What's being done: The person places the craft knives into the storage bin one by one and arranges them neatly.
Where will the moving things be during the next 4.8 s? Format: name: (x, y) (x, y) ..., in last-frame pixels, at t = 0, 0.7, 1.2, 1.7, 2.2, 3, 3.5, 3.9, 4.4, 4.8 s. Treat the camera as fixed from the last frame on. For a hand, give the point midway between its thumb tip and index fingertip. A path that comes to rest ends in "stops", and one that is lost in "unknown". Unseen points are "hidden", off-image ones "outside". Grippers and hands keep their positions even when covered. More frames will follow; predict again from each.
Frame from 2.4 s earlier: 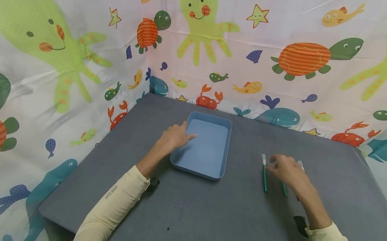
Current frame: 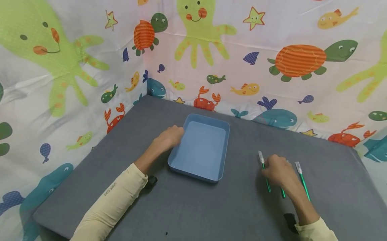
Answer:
green craft knife with clear cap: (265, 172) (256, 162) (241, 156) (230, 152) (219, 150) (202, 148) (189, 152) (183, 155) (177, 155) (178, 155)
right hand: (268, 172) (256, 159) (244, 157) (235, 152) (219, 150) (202, 147) (190, 151) (185, 152) (179, 153) (180, 160)

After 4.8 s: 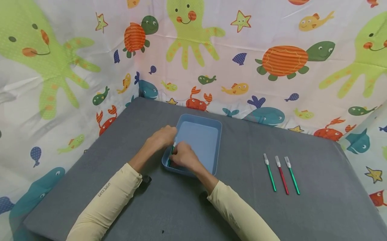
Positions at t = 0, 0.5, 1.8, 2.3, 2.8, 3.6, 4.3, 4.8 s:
right hand: (174, 159) (177, 160) (205, 144) (227, 144) (250, 148) (273, 157) (275, 165) (271, 169)

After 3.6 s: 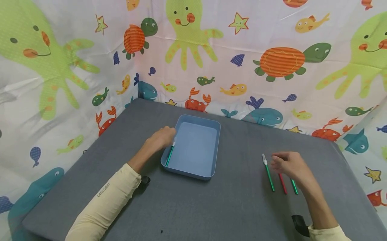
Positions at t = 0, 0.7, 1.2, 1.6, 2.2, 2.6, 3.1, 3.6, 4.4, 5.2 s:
green craft knife with clear cap: (268, 173) (268, 173) (268, 173) (267, 172) (267, 172) (267, 172) (264, 167) (256, 161) (242, 155) (224, 152)
right hand: (271, 156) (273, 165) (269, 169) (267, 169) (269, 171) (269, 171) (264, 167) (257, 160) (242, 152) (224, 149)

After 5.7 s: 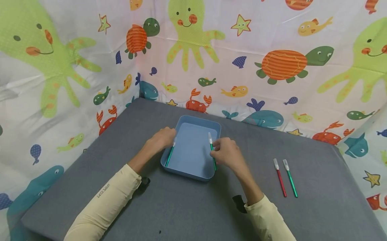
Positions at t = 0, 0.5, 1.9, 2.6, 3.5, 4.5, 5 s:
green craft knife with clear cap: (213, 151) (200, 151) (173, 155) stops
right hand: (213, 149) (200, 148) (178, 154) (176, 152) (189, 148) (222, 148) (242, 152)

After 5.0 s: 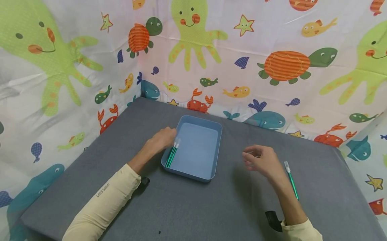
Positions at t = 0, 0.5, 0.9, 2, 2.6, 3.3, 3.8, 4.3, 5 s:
green craft knife with clear cap: (291, 180) (291, 180) (291, 180) (291, 180) (290, 179) (285, 171) (275, 165) (251, 153) (239, 147)
right hand: (244, 153) (265, 157) (281, 163) (291, 177) (291, 178) (285, 169) (274, 162) (253, 151) (241, 145)

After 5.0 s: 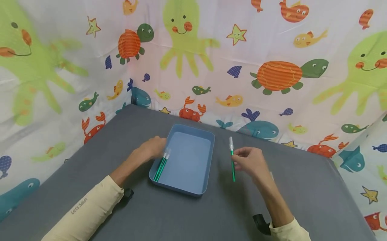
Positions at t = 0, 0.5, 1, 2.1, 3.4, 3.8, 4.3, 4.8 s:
green craft knife with clear cap: (232, 159) (226, 158) (214, 157) (185, 162) (165, 167) stops
right hand: (234, 155) (228, 154) (216, 154) (187, 159) (171, 165) (170, 167) (175, 163) (191, 159)

